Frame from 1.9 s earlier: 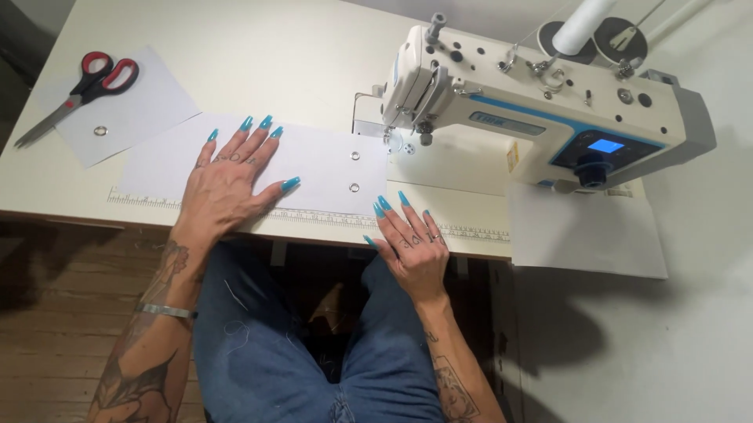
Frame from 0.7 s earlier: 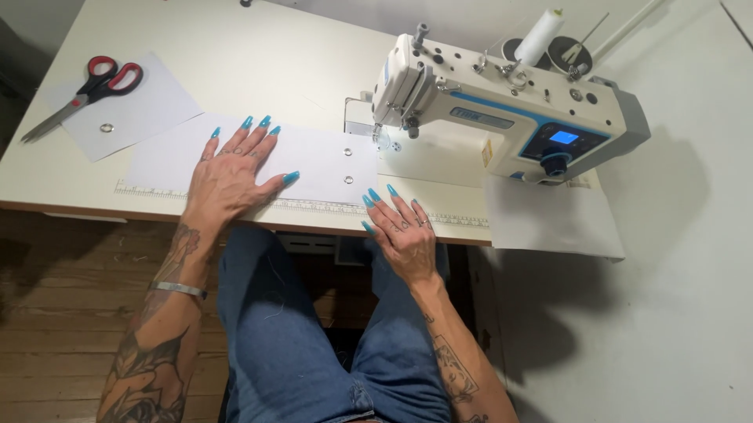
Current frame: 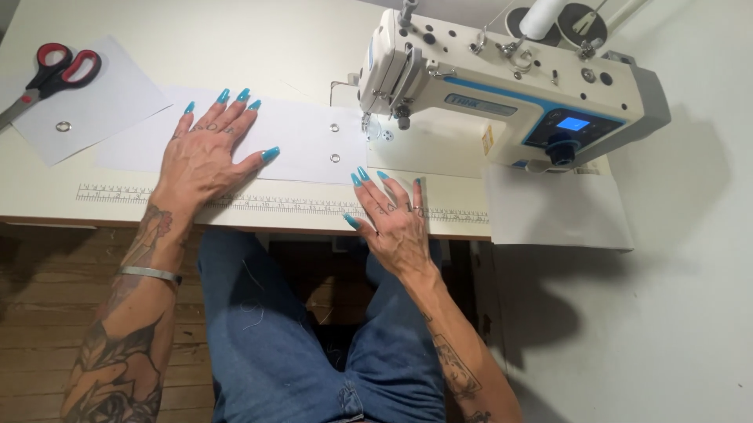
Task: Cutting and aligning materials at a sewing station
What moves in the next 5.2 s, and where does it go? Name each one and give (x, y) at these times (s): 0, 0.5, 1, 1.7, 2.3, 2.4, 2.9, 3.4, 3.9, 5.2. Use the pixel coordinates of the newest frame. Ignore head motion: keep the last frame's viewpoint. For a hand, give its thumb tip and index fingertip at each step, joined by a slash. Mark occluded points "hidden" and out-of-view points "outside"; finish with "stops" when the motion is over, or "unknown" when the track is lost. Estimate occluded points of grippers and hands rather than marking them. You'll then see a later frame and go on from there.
long white fabric panel with eyelets: (238, 136) (241, 120) (244, 104) (246, 94) (248, 82) (248, 79) (247, 79) (244, 75) (246, 67) (302, 189)
left hand: (273, 152)/(254, 112) (272, 136)/(257, 95) (274, 121)/(260, 82) (275, 113)/(262, 75) (276, 102)/(264, 65) (276, 100)/(265, 63) (275, 93)/(266, 57) (275, 91)/(264, 56) (280, 92)/(266, 55) (304, 190)/(309, 147)
right hand: (352, 220)/(356, 185) (348, 211)/(363, 165) (351, 196)/(363, 151) (349, 188)/(363, 143) (347, 185)/(363, 139) (348, 184)/(363, 139) (347, 203)/(356, 161) (347, 203)/(358, 162) (344, 202)/(352, 163) (341, 211)/(342, 172)

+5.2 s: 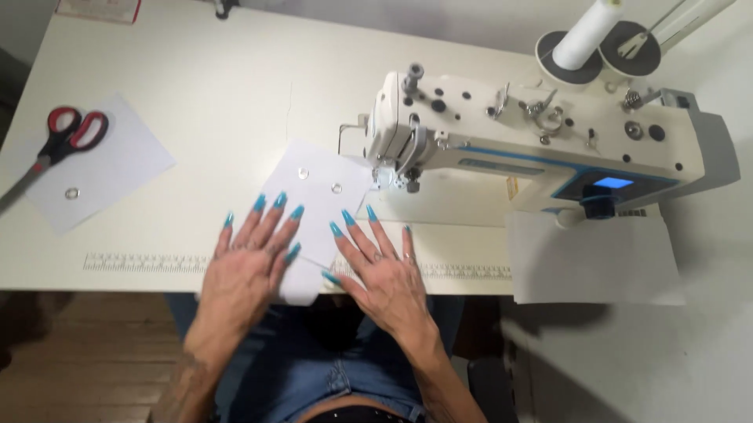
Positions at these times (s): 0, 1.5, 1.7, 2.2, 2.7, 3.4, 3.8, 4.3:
long white fabric panel with eyelets: (294, 253) (327, 246) (327, 245) (323, 246) (320, 251) (322, 256) (318, 255) (324, 267)
left hand: (296, 254)/(301, 208) (341, 216)/(355, 178) (343, 215)/(356, 176) (338, 216)/(350, 178) (336, 219)/(349, 183) (334, 222)/(348, 185) (338, 224)/(348, 185) (345, 227)/(357, 196)
right hand: (337, 274)/(339, 230) (361, 291)/(371, 264) (360, 291)/(368, 265) (354, 293)/(362, 264) (353, 296)/(360, 266) (352, 302)/(359, 274) stops

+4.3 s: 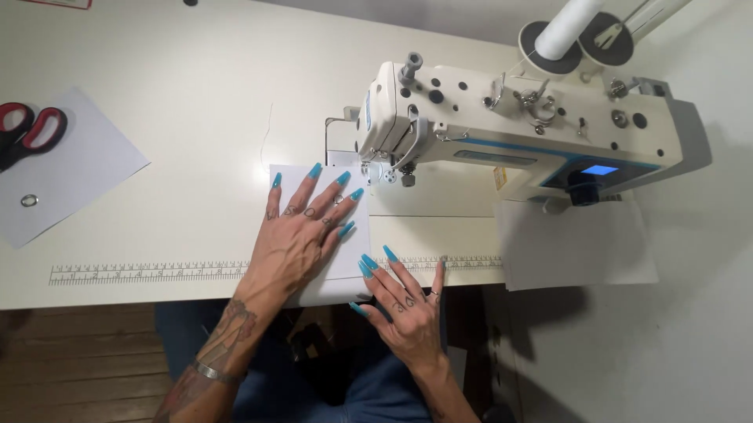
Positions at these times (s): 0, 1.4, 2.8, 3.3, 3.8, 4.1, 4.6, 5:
long white fabric panel with eyelets: (325, 268) (322, 274) (325, 235) (321, 225) (318, 215) (318, 207) (318, 197) (316, 190)
left hand: (344, 226)/(354, 193) (342, 218)/(350, 186) (345, 178)/(351, 149) (342, 167)/(355, 145) (336, 156)/(351, 135) (334, 147)/(351, 126) (336, 135)/(352, 115) (337, 123)/(355, 107)
right hand: (359, 300)/(365, 275) (360, 309)/(362, 276) (352, 270)/(362, 228) (340, 278)/(350, 244) (332, 286)/(345, 240) (330, 296)/(341, 249) (329, 300)/(339, 249) (324, 299)/(336, 244)

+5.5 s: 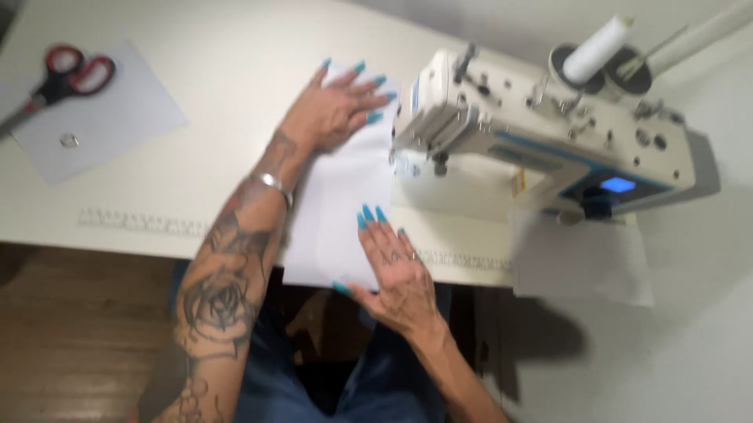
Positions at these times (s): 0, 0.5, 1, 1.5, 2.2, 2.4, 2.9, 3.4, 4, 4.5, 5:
long white fabric panel with eyelets: (347, 174) (353, 159) (351, 162) (406, 201) (397, 288) (390, 308) (366, 295) (352, 277) (362, 294) (369, 294) (361, 300)
red and black scissors: (47, 94) (47, 94) (47, 94) (47, 94) (47, 94) (47, 94) (47, 94) (36, 81) (234, 136) (251, 166) (379, 228)
left hand: (379, 113)/(396, 93) (364, 81)/(383, 65) (380, 126)/(390, 99) (388, 221)/(380, 164) (360, 302)/(373, 265) (356, 331)/(363, 291) (321, 311)/(225, 292) (267, 310)/(294, 283) (338, 306)/(344, 299) (355, 307)/(342, 287) (352, 316)/(348, 308)
right hand: (342, 282)/(362, 226) (345, 282)/(363, 224) (377, 271)/(375, 232) (407, 254)/(416, 212) (423, 324)/(416, 304) (415, 360)/(404, 337) (143, 62)/(106, 54) (88, 81)/(82, 67) (301, 113)/(295, 90) (278, 144)/(269, 143) (424, 238)/(414, 219)

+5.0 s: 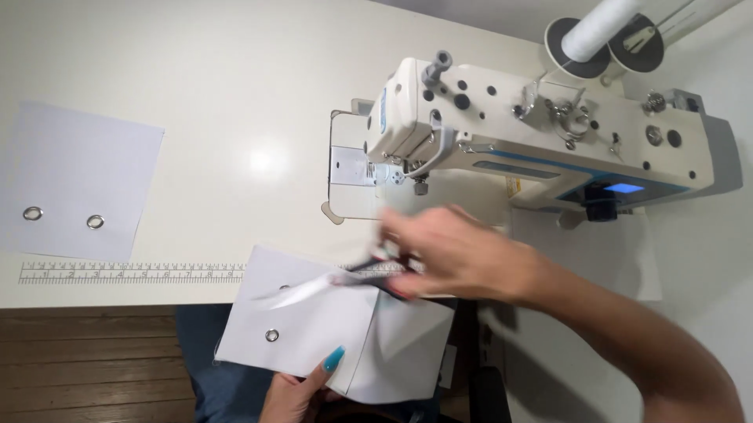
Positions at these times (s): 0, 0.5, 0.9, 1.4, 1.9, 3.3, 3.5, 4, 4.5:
long white fabric panel with eyelets: (347, 335) (338, 335) (338, 337) hidden hidden (201, 416) (192, 325) (308, 186) (281, 207)
red and black scissors: (351, 278) (419, 300) (411, 297) (287, 213) (187, 161) (175, 163) stops
right hand: (404, 281)/(393, 257) (437, 339)/(459, 311) (425, 333)/(453, 308) (312, 254)/(322, 234) (221, 181)/(221, 169) (411, 356)/(407, 380) (415, 360)/(407, 379) (407, 338)/(406, 328) (335, 279)/(351, 220)

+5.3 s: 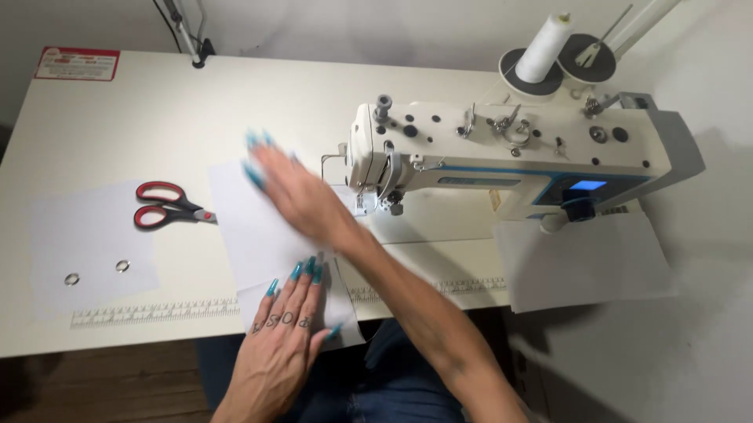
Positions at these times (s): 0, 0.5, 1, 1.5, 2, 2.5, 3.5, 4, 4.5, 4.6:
long white fabric panel with eyelets: (280, 253) (304, 209) (316, 185) (313, 183) (313, 184) (313, 186) (300, 217) (302, 205) (308, 193) (307, 186)
left hand: (329, 329)/(320, 279) (325, 251)/(332, 211) (337, 226)/(344, 193) (332, 228)/(340, 194) (331, 228)/(339, 195) (330, 229)/(340, 195) (345, 292)/(360, 263) (334, 246)/(336, 212) (331, 231)/(334, 200) (332, 228)/(335, 195)
right hand: (263, 174)/(259, 138) (351, 327)/(351, 295) (350, 311)/(358, 268) (348, 315)/(354, 269) (349, 318)/(355, 270) (349, 320)/(354, 271) (335, 384)/(352, 331) (320, 371)/(344, 312) (328, 351)/(348, 295) (327, 346)/(348, 290)

